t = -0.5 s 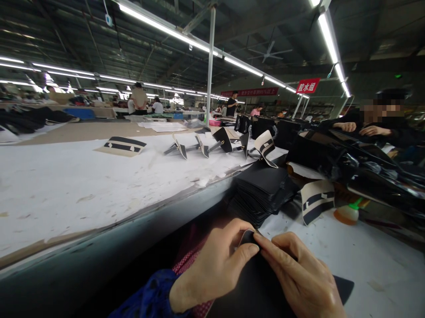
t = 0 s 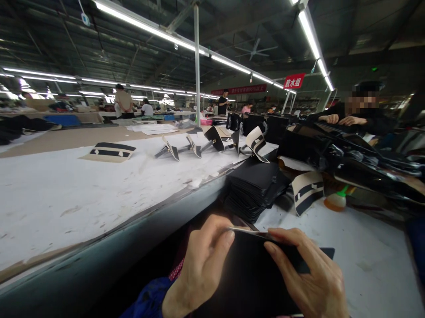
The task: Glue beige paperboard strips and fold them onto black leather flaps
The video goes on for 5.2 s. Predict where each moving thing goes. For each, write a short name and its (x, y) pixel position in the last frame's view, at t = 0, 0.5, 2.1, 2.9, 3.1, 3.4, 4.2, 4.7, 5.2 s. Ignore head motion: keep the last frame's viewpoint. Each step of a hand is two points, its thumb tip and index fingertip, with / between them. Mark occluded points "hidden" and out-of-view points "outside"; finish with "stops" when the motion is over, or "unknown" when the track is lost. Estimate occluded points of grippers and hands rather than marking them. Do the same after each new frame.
black leather flap: (252, 276) (257, 277) (238, 257) (274, 259) (263, 257) (264, 255) (261, 253) (264, 253) (274, 251)
beige-backed bag panel with handle: (247, 231) (249, 237) (249, 219) (284, 222) (268, 220) (271, 220) (268, 225) (272, 227) (285, 226)
left hand: (230, 231)/(237, 236) (228, 243)/(238, 240) (180, 226)/(183, 224) (229, 223)/(235, 229) (232, 227)/(240, 235) (237, 228)/(247, 238) (247, 231)/(254, 238) (263, 229)/(268, 236) (277, 231)/(285, 230)
right hand: (270, 240)/(268, 234) (266, 234)/(268, 229) (305, 239)/(291, 232) unknown

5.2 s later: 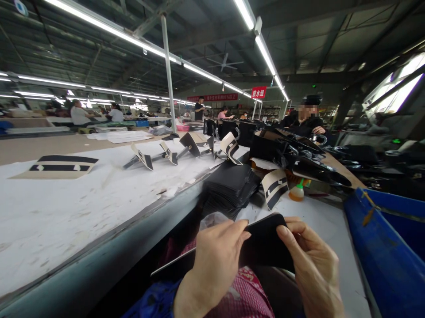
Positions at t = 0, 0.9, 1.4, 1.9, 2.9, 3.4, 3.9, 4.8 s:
black leather flap: (242, 249) (253, 256) (255, 261) (223, 267) (213, 253) (243, 252) hidden hidden
beige-backed bag panel with handle: (251, 223) (201, 241) (204, 238) (235, 267) (213, 254) (243, 254) hidden hidden
left hand: (244, 230)/(251, 228) (252, 225)/(255, 236) (253, 232)/(246, 254) (229, 201)/(230, 227) unknown
right hand: (278, 226)/(278, 236) (269, 229)/(273, 244) (265, 225)/(276, 250) (236, 228)/(233, 233) (230, 241)/(231, 232) (299, 247)/(291, 251) outside/(371, 210) (231, 188)/(235, 191)

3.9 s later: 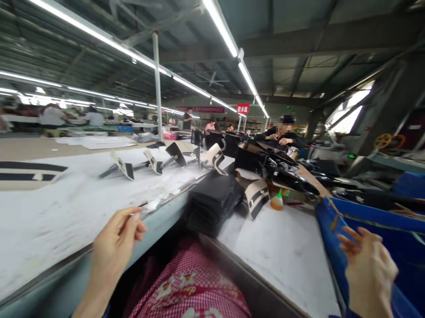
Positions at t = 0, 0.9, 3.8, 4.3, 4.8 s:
beige-backed bag panel with handle: (23, 175) (23, 175) (76, 202) (14, 218) (14, 218)
left hand: (142, 215)/(142, 215) (211, 196)/(213, 199) (137, 197)/(135, 195) unknown
right hand: (372, 229)/(331, 215) (216, 198)/(220, 201) unknown

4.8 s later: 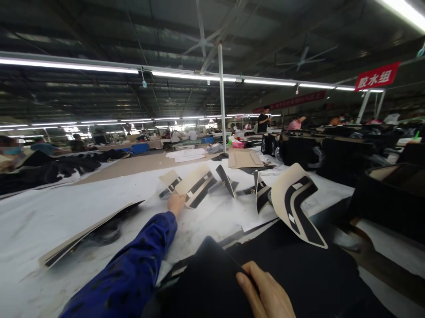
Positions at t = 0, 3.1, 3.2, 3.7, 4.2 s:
beige-backed bag panel with handle: (93, 233) (75, 222) (73, 220) outside outside
beige-backed bag panel with handle: (198, 185) (173, 231) stops
left hand: (189, 195)/(185, 193) (52, 225)/(61, 222) (50, 224)/(59, 221) outside outside

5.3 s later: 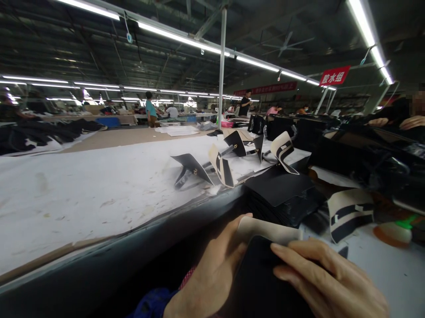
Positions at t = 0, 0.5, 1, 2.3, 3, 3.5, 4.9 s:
black leather flap: (266, 283) (265, 291) (261, 294) (249, 286) (255, 286) (247, 265) (293, 284)
beige-backed bag panel with handle: (264, 231) (255, 234) (256, 236) (250, 241) (255, 261) (253, 237) (303, 239)
left hand: (249, 242)/(250, 217) (262, 258)/(262, 227) (262, 263)/(263, 231) (232, 241)/(246, 243) (227, 276)/(244, 259) (220, 239)/(232, 235) (253, 239)/(254, 249)
right hand: (280, 263)/(267, 248) (284, 255)/(262, 238) (279, 258)/(261, 240) (276, 252)/(274, 242) (280, 251)/(272, 243) (280, 245)/(289, 235) unknown

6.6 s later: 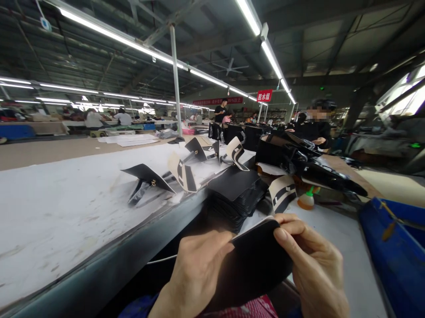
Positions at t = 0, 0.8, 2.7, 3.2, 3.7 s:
black leather flap: (246, 265) (255, 266) (228, 259) hidden hidden
beige-backed bag panel with handle: (246, 231) (255, 220) (230, 260) hidden hidden
left hand: (226, 244)/(235, 250) (253, 229)/(253, 225) unknown
right hand: (275, 227)/(277, 240) (270, 229)/(270, 238) (258, 255)/(255, 243) unknown

